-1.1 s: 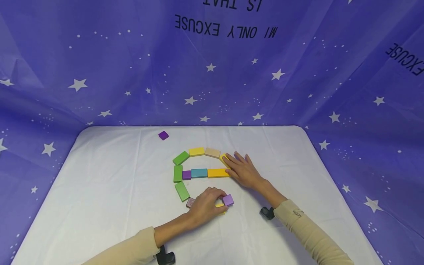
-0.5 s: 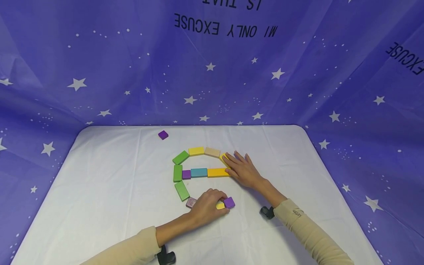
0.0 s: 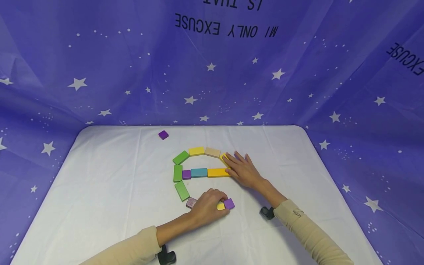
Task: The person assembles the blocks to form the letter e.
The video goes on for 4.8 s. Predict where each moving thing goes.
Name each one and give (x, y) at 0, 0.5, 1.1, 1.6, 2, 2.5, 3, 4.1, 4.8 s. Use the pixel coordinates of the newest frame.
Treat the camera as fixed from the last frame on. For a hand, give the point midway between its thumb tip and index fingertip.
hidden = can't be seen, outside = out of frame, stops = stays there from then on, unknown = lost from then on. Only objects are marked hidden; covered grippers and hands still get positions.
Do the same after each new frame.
small purple square block: (164, 135) (164, 135) (164, 135) (164, 135) (164, 134) (165, 136) (176, 143) (230, 190) (237, 197)
left hand: (228, 207) (227, 206) (195, 164) (165, 140) (161, 134) (161, 136) (174, 144) (228, 192) (235, 200)

